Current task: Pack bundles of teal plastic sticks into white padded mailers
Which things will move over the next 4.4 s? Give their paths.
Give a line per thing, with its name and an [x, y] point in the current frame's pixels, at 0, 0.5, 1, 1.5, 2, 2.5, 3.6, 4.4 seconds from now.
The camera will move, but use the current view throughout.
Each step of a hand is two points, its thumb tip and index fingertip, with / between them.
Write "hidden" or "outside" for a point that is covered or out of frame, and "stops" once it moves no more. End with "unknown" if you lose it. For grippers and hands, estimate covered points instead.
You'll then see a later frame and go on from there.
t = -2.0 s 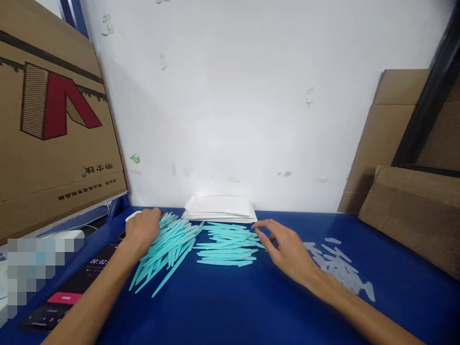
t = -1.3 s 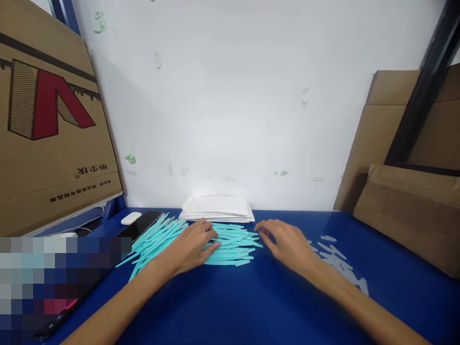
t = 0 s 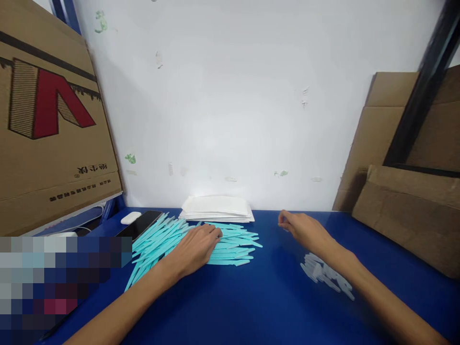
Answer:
teal plastic stick: [227, 236] [228, 236] [229, 236] [231, 236] [199, 210] [161, 221] hidden hidden
translucent plastic cap: [281, 223] [258, 233] [255, 233] [249, 235] [214, 204] [168, 215] hidden hidden
left hand: [218, 238]/[219, 243] [218, 238]/[220, 243] [218, 237]/[221, 241] [215, 238]/[221, 243] [182, 217]/[190, 218] [159, 227]/[161, 228] [224, 266]/[227, 256] [226, 260]/[224, 260]
right hand: [284, 223]/[281, 225] [260, 227]/[258, 231] [258, 227]/[259, 233] [252, 236]/[253, 243] [262, 225]/[255, 216] [263, 228]/[255, 225] unknown

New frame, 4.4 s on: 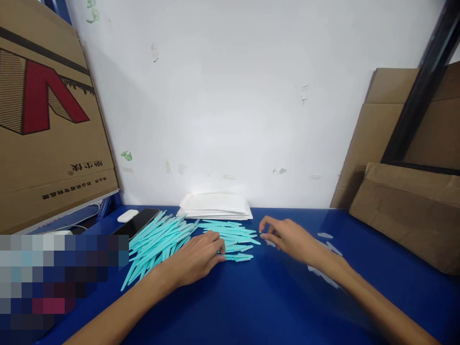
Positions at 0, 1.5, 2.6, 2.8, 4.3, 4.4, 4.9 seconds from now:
teal plastic stick: [229, 256] [227, 246] [171, 216] [164, 220] hidden hidden hidden
translucent plastic cap: [270, 242] [241, 246] [178, 211] [171, 216] hidden hidden hidden
left hand: [224, 257]/[222, 258] [225, 244]/[225, 249] [159, 219]/[166, 220] [156, 224]/[161, 225] [195, 219]/[194, 223] [206, 228]/[204, 232] [223, 262]/[226, 259]
right hand: [264, 234]/[262, 235] [248, 248]/[243, 247] [258, 229]/[251, 227] [256, 231]/[249, 229] [272, 228]/[268, 226] [279, 228]/[276, 226] [320, 272]/[309, 259]

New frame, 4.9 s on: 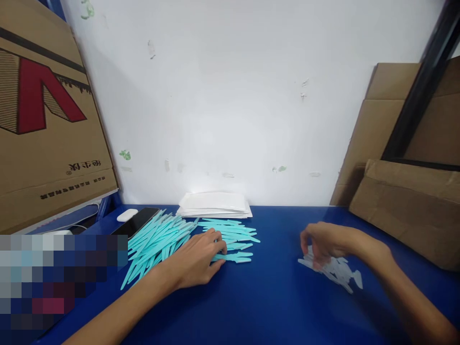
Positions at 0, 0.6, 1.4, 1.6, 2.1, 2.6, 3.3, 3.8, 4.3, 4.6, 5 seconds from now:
teal plastic stick: [226, 258] [228, 256] [227, 246] [228, 243] [229, 243] [229, 242] [229, 241] stops
translucent plastic cap: [308, 257] [281, 250] [257, 235] [258, 236] [258, 237] [254, 233] [254, 228] [253, 229] [247, 233] [244, 237] [244, 238]
left hand: [223, 261]/[226, 257] [223, 258]/[224, 257] [224, 246]/[224, 249] [225, 246]/[227, 245] [225, 244]/[224, 250] [226, 244]/[224, 252] [224, 246]/[229, 245] [223, 242]/[227, 242] [225, 241]/[230, 241] [224, 243]/[230, 241] [224, 246]/[231, 245]
right hand: [319, 269]/[308, 256] [290, 253]/[291, 258] [264, 239]/[265, 243] [266, 239]/[263, 241] [262, 240]/[263, 245] [260, 238]/[246, 227] [252, 231]/[256, 227] [250, 231]/[259, 226] [249, 233]/[261, 234] [247, 240]/[258, 243] [246, 242]/[257, 245]

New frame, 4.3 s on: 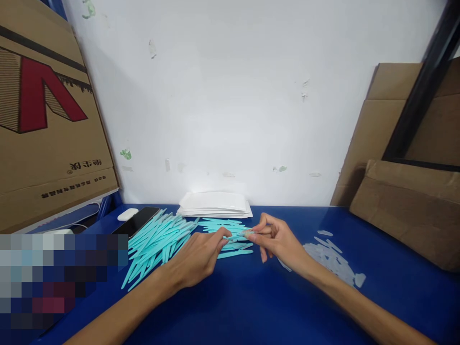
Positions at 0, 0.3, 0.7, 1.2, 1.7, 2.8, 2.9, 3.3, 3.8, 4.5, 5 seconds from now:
teal plastic stick: [230, 239] [232, 239] [233, 239] [186, 211] [171, 219] hidden hidden hidden hidden hidden hidden
translucent plastic cap: [248, 233] [244, 237] [244, 238] [198, 207] [179, 213] hidden hidden hidden hidden hidden hidden
teal plastic stick: [230, 254] [230, 254] [230, 254] [230, 254] [230, 254] [231, 251] [231, 250] [228, 239] [228, 236] [231, 237] [232, 239]
translucent plastic cap: [285, 265] [285, 265] [285, 265] [285, 265] [285, 265] [266, 253] [262, 240] [255, 228] [254, 228] [248, 233] [241, 240]
left hand: [226, 241]/[231, 241] [225, 243]/[231, 241] [224, 246]/[232, 244] [186, 214]/[185, 218] [172, 218]/[169, 223] [225, 253]/[222, 258] [225, 248]/[224, 256] [215, 239]/[225, 238] [224, 240]/[228, 239] [224, 240]/[226, 246] [221, 247]/[232, 245]
right hand: [249, 233]/[261, 234] [247, 239]/[258, 242] [247, 241]/[257, 245] [256, 220]/[260, 220] [257, 221]/[269, 224] [270, 255]/[272, 258] [265, 243]/[260, 240] [260, 229]/[252, 230] [258, 227]/[258, 231] [252, 238]/[244, 235] [247, 245]/[238, 239]

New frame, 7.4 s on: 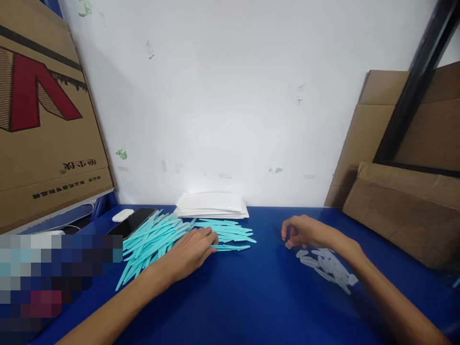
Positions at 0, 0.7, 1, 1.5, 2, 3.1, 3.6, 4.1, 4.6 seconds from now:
teal plastic stick: [224, 247] [224, 248] [224, 243] [225, 237] [226, 243] [178, 219] hidden hidden hidden
translucent plastic cap: [290, 241] [270, 231] [258, 236] [246, 236] [236, 245] hidden hidden hidden hidden
teal plastic stick: hidden hidden [224, 248] [224, 248] [224, 248] [224, 248] [224, 248] [224, 246] [224, 236]
translucent plastic cap: hidden hidden hidden hidden hidden hidden [302, 253] [298, 254] [266, 227]
left hand: [215, 247]/[214, 250] [218, 252]/[214, 251] [220, 250]/[217, 250] [219, 237]/[222, 238] [225, 244]/[228, 248] [183, 215]/[182, 220] [217, 252]/[220, 248] [214, 247]/[214, 249] [214, 241]/[215, 244]
right hand: [290, 246]/[286, 242] [273, 233]/[278, 238] [261, 237]/[260, 234] [247, 237]/[247, 239] [240, 248]/[239, 251] [257, 223]/[250, 222] [281, 235]/[281, 230] [303, 258]/[300, 252] [268, 229]/[259, 219]

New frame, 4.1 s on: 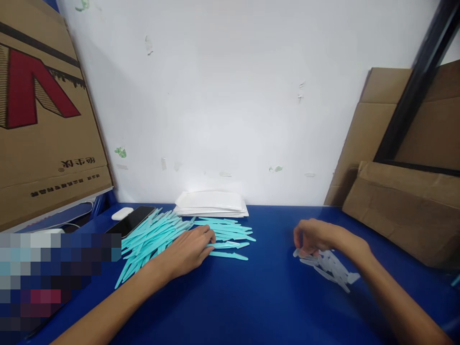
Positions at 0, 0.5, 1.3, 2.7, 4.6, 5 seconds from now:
teal plastic stick: [223, 244] [223, 235] [224, 233] [224, 235] hidden hidden
translucent plastic cap: [298, 252] [265, 225] [248, 226] [238, 235] hidden hidden
left hand: [214, 246]/[213, 248] [213, 240]/[214, 243] [216, 240]/[219, 240] [217, 236]/[225, 237] [220, 256]/[222, 254] [221, 251]/[218, 255]
right hand: [302, 256]/[299, 251] [268, 228]/[259, 217] [246, 225]/[251, 224] [240, 237]/[242, 240] unknown

